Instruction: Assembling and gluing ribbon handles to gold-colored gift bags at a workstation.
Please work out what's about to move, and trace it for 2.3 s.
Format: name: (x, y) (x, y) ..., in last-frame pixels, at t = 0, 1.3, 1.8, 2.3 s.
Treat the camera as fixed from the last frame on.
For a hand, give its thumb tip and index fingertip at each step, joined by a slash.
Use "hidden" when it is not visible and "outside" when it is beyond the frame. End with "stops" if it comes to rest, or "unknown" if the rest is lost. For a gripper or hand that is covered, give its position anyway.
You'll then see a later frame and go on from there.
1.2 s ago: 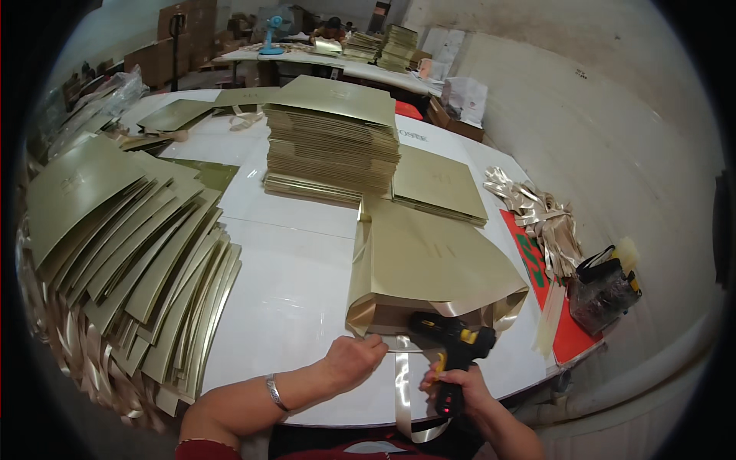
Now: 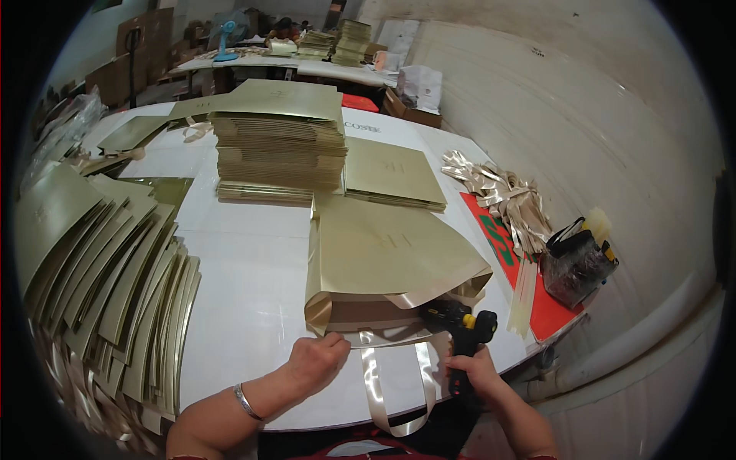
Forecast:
black and yellow glue gun: (466, 331) (551, 368) (547, 376) (547, 376)
left hand: (341, 350)/(339, 354) (339, 329)/(336, 327) (359, 310)/(360, 290) (366, 335)/(356, 330)
right hand: (447, 359)/(449, 355) (539, 376)/(549, 379) (432, 307)/(426, 294) (376, 341)/(379, 325)

